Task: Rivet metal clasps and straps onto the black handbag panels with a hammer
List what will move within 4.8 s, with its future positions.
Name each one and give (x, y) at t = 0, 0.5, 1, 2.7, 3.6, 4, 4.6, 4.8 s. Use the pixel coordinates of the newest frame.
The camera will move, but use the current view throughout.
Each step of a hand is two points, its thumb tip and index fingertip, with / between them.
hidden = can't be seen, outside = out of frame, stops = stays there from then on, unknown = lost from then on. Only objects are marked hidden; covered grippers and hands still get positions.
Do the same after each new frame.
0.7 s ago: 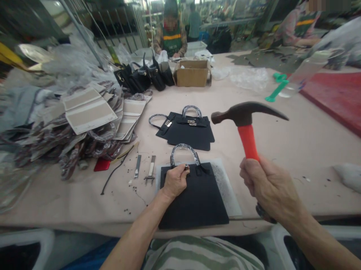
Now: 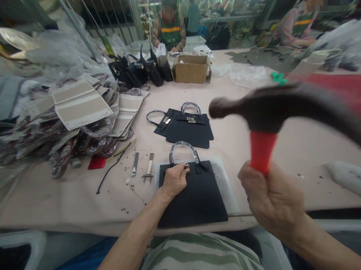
claw hammer with orange and black handle: (261, 165) (246, 180) stops
black handbag panel with wrapped handle: (190, 129) (190, 129) (190, 129) (190, 129) (192, 134) (189, 138) (182, 169) (179, 182)
thin round metal punch: (186, 167) (186, 168) (186, 168) (159, 158) stops
right hand: (239, 173)/(238, 183) (244, 176)/(245, 186) (196, 184)/(197, 170) (203, 178)/(201, 172) (206, 181)/(202, 173) (205, 180)/(202, 174) (208, 177)/(207, 169) (221, 175)/(218, 168)

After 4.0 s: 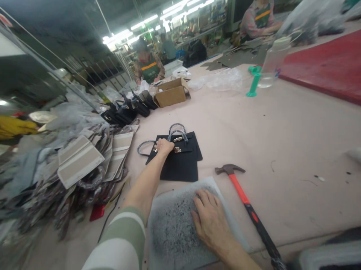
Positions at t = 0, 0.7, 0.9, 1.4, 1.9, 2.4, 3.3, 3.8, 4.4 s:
black handbag panel with wrapped handle: (178, 159) (173, 198) (170, 217) (188, 230) (192, 226) stops
two-pronged metal punch: (142, 205) (142, 205) (142, 205) (142, 205) (142, 205) (142, 205) (142, 205) (142, 200) (128, 209)
right hand: (196, 209)/(192, 201) (197, 206)/(194, 195) (207, 202)/(203, 193) (192, 212)/(189, 199) (181, 204)/(178, 195) (180, 201)/(177, 192) (180, 212)/(175, 199) (177, 223)/(176, 219) (175, 227)/(171, 219)

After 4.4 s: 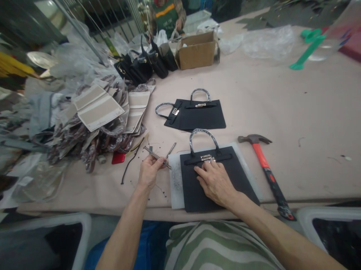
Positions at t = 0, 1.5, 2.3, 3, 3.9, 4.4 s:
two-pronged metal punch: (156, 157) (169, 158) (174, 160) (174, 164) (184, 156) (186, 154)
left hand: (164, 158)/(162, 158) (178, 159)/(176, 157) (182, 161)/(180, 158) (182, 162)/(182, 161) (187, 161)/(190, 158) (188, 161)/(191, 159)
right hand: (199, 177)/(196, 171) (196, 173)/(189, 168) (196, 176)/(188, 168) (196, 177)/(189, 169) (240, 165)/(237, 158) (258, 152)/(263, 159)

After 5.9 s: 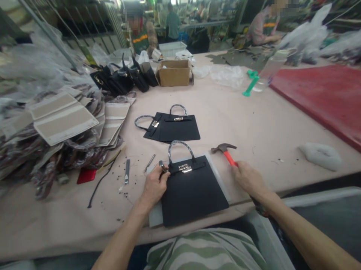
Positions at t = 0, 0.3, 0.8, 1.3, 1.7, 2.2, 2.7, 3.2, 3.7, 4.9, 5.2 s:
claw hammer with orange and black handle: (237, 171) (235, 173) (235, 173) (235, 173) (235, 173) (235, 173) (235, 173) (235, 173) (235, 173) (268, 166) (266, 166)
two-pronged metal punch: (164, 167) (168, 168) (182, 159) (192, 158) (195, 155) (200, 157) (203, 156) (207, 160) stops
left hand: (167, 172)/(169, 169) (168, 173)/(169, 170) (186, 164)/(185, 162) (195, 164)/(196, 162) (198, 162)/(198, 161) (201, 163)/(201, 161) (202, 163)/(203, 162) (203, 165)/(204, 162) (203, 165)/(205, 163) (205, 165)/(207, 166) (205, 165)/(207, 165)
right hand: (233, 165)/(231, 168) (209, 173)/(204, 172) (212, 175)/(203, 172) (213, 171)/(203, 170) (213, 172)/(203, 170) (212, 172)/(203, 170) (212, 174)/(203, 171) (212, 174)/(204, 172) (213, 174)/(205, 173) (265, 159)/(268, 169) (265, 162)/(269, 173)

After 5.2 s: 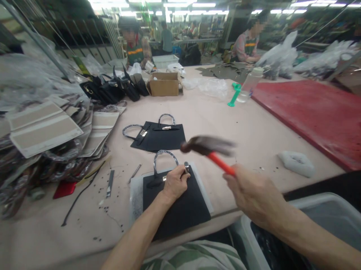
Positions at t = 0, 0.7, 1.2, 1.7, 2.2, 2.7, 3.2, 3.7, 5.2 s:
claw hammer with orange and black handle: (235, 176) (226, 175) (220, 177) stops
two-pronged metal punch: (186, 168) (186, 170) (183, 167) (92, 185) (83, 199) stops
flat dark metal chisel punch: (110, 183) (110, 183) (110, 183) (110, 183) (110, 183) (110, 183) (110, 183) (109, 179) (154, 179)
left hand: (187, 174)/(189, 175) (186, 174)/(189, 175) (184, 169)/(186, 168) (99, 187)/(94, 197) (151, 183)/(154, 181) (148, 176)/(148, 180) (150, 178)/(153, 178) (111, 174)/(110, 177) (158, 179)/(160, 175)
right hand: (230, 172)/(235, 183) (224, 172)/(226, 181) (191, 184)/(190, 181) (191, 183)/(191, 180) (185, 179)/(181, 175) (183, 170)/(185, 174) (181, 169)/(182, 169) (180, 168)/(181, 168) (171, 190)/(167, 187)

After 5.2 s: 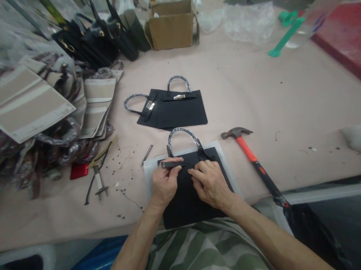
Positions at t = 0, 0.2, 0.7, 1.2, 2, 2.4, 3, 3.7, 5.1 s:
claw hammer with orange and black handle: (254, 160) (254, 160) (254, 160) (254, 160) (253, 160) (258, 163) (279, 186) (260, 161) (249, 162)
flat dark metal chisel punch: (172, 164) (174, 167) (175, 167) (178, 164) (181, 161) (183, 159) (186, 157) (184, 161) (181, 165)
left hand: (177, 165)/(178, 161) (179, 167)/(180, 163) (179, 167)/(182, 163) (182, 165)/(186, 162) (184, 166)/(188, 163) (184, 165)/(187, 162) (185, 165)/(189, 163) stops
right hand: (194, 177)/(188, 173) (194, 176)/(188, 173) (195, 176)/(190, 174) (194, 176)/(190, 174) (251, 161)/(253, 158) (247, 157)/(252, 164) (259, 186)/(264, 195) (252, 159)/(254, 170) (202, 175)/(193, 171)

